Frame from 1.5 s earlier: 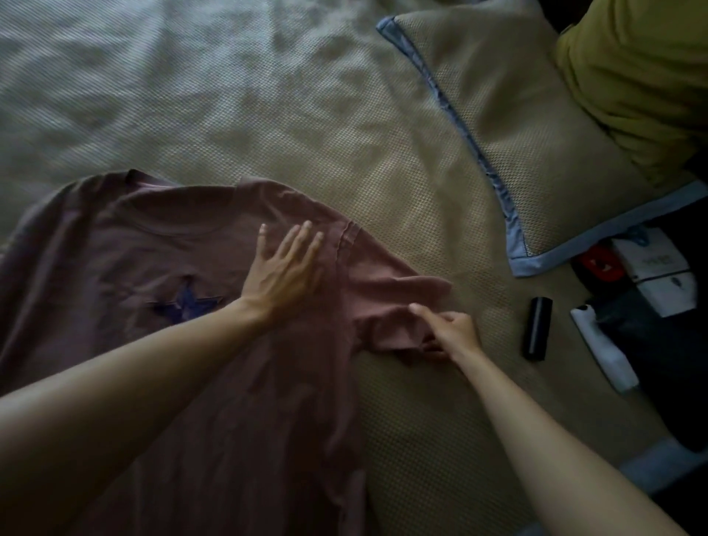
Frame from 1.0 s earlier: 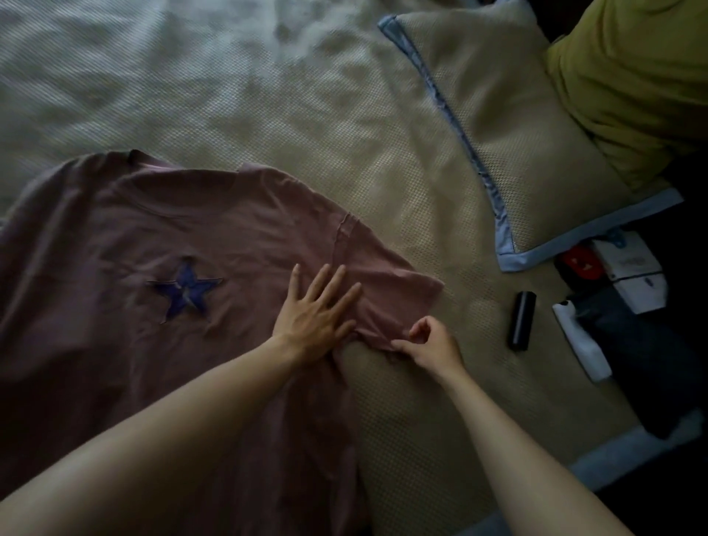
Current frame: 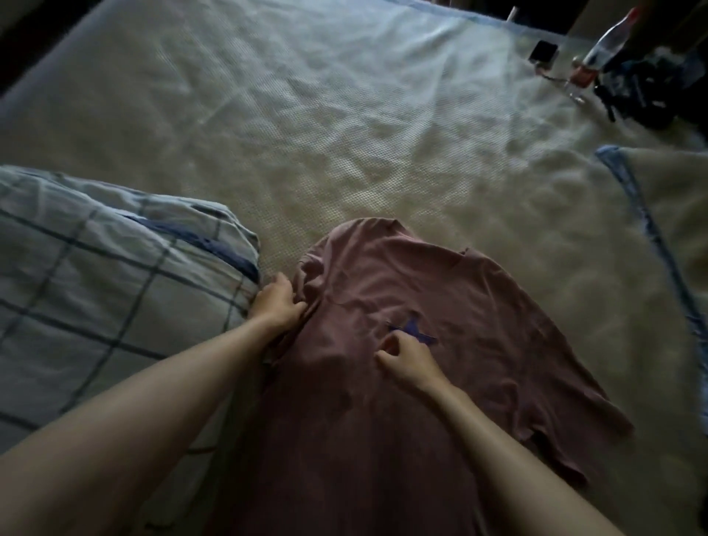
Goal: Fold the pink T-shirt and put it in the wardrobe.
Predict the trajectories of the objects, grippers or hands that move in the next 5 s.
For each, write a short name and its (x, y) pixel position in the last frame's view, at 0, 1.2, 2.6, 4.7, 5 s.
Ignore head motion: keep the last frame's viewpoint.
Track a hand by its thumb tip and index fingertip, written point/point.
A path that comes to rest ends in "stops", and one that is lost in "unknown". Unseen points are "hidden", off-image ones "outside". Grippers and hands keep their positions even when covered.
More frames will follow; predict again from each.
pink T-shirt: (387, 409) (382, 414) (440, 423) (490, 439) (470, 469)
left hand: (305, 303)/(285, 293) (243, 235)/(226, 246) (425, 204)/(435, 208) (542, 406)/(528, 391) outside/(440, 497)
right hand: (376, 355)/(380, 354) (220, 284)/(257, 274) (439, 285)/(435, 287) (589, 466)/(612, 465) (575, 491)/(597, 495)

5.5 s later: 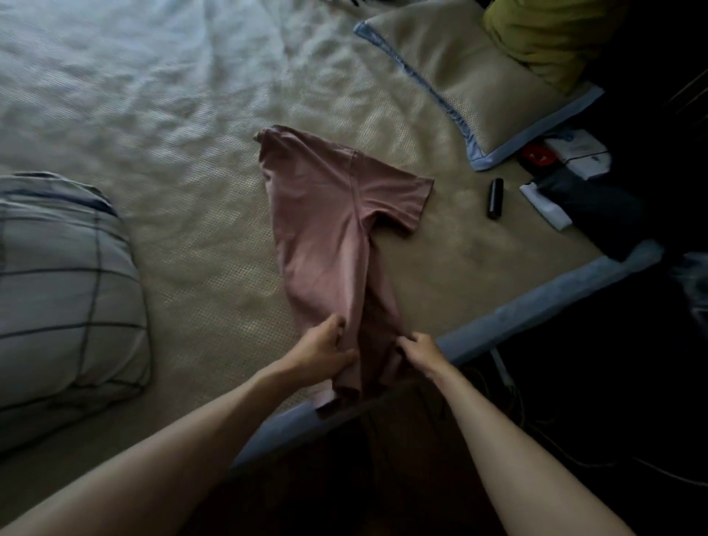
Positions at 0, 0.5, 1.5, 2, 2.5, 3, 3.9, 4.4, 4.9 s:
pink T-shirt: (332, 254) (332, 258) (339, 269) (338, 264) (335, 241) (333, 226) (329, 234) (318, 191) (325, 249)
left hand: (354, 352)/(346, 337) (364, 346)/(363, 357) (320, 412)/(313, 404) (321, 271)/(306, 275) (280, 137)/(274, 147) (287, 130)/(284, 110) (289, 143)/(283, 143) (294, 190)/(303, 183) (304, 202)/(293, 181)
right hand: (395, 341)/(400, 343) (358, 333)/(348, 343) (398, 370)/(411, 357) (372, 340)/(374, 333) (396, 205)/(386, 203) (401, 185)/(402, 201) (333, 168)/(339, 168) (357, 171)/(355, 169) (329, 201)/(333, 173)

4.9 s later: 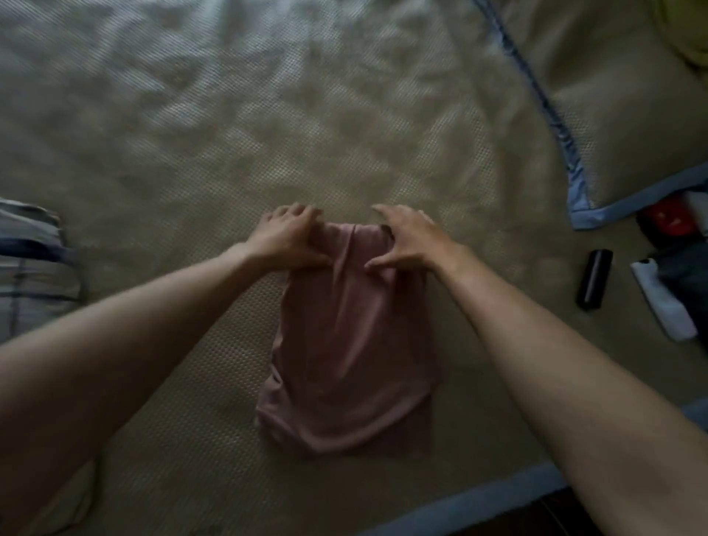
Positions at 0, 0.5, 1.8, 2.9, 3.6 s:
pink T-shirt: (348, 337) (355, 385) (359, 415) hidden hidden
left hand: (328, 264)/(317, 222) (308, 373)/(318, 362) (323, 384)/(319, 394) unknown
right hand: (365, 270)/(376, 218) (419, 371)/(413, 346) (408, 407)/(429, 403) unknown

